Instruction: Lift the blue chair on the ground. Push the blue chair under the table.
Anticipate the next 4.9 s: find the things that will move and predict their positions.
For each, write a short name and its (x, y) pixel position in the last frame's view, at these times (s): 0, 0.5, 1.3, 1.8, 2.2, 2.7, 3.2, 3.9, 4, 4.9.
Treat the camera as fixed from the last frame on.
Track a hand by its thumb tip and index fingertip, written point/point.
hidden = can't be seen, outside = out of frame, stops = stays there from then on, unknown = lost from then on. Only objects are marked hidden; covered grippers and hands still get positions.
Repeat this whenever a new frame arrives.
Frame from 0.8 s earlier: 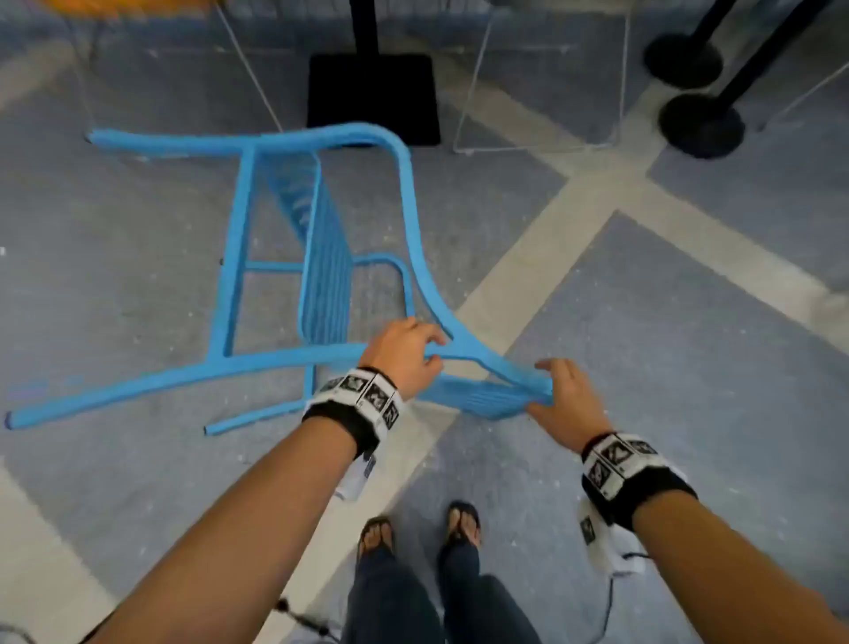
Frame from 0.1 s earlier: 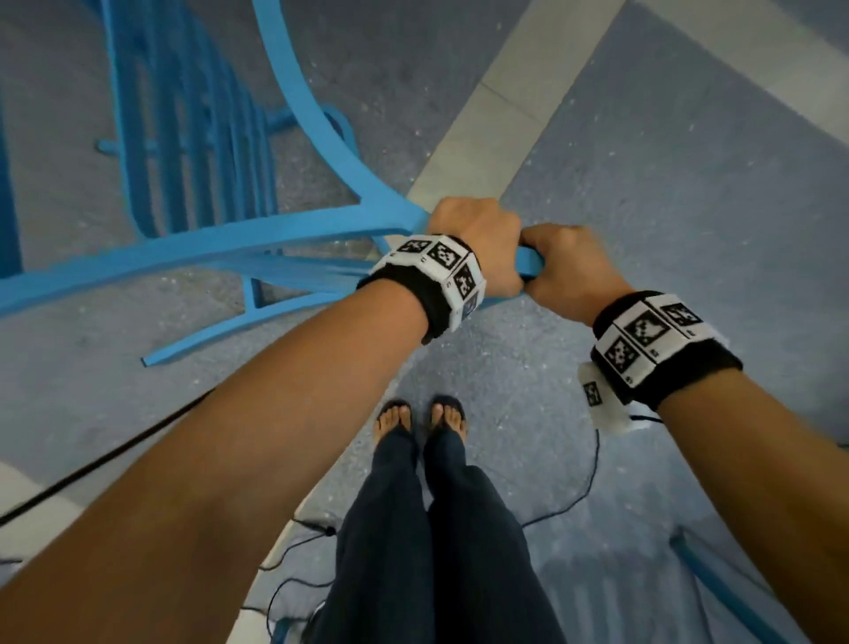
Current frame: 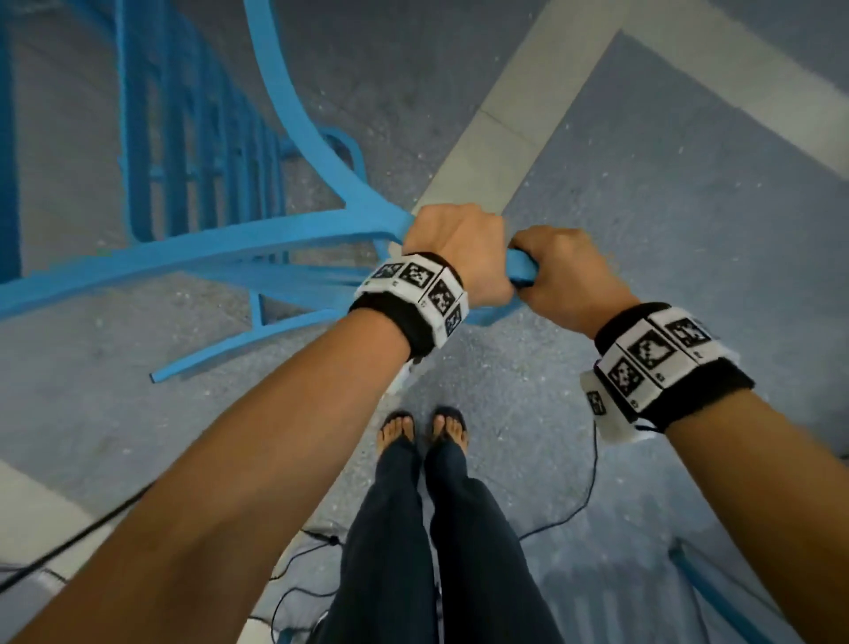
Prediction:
blue slatted chair: (232, 199) outside hidden outside outside outside outside outside outside outside
left hand: (512, 274)/(489, 260) outside/(146, 6) unknown
right hand: (524, 283)/(513, 271) (422, 268)/(465, 263) unknown

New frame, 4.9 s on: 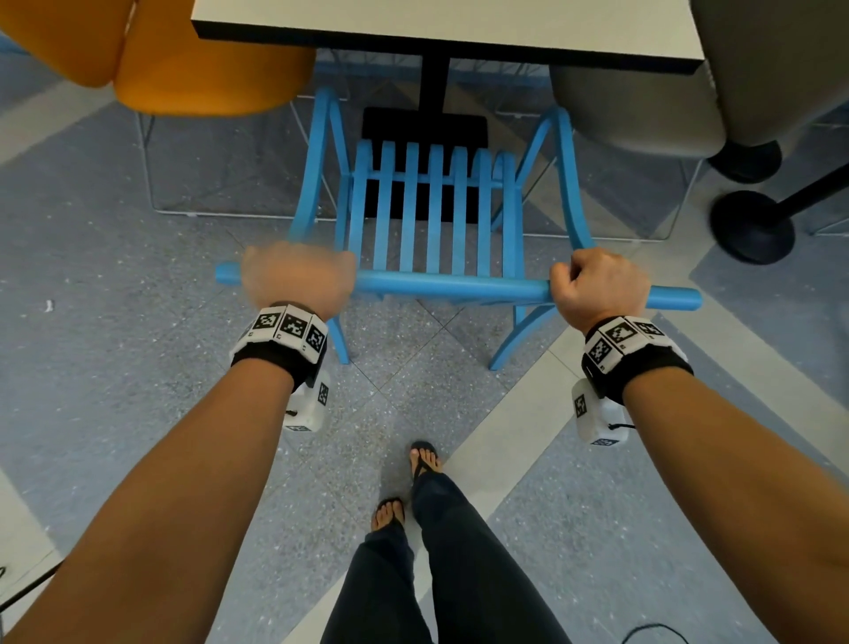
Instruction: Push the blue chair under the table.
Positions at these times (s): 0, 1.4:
left hand: (337, 248)/(328, 286) (330, 251)/(328, 264)

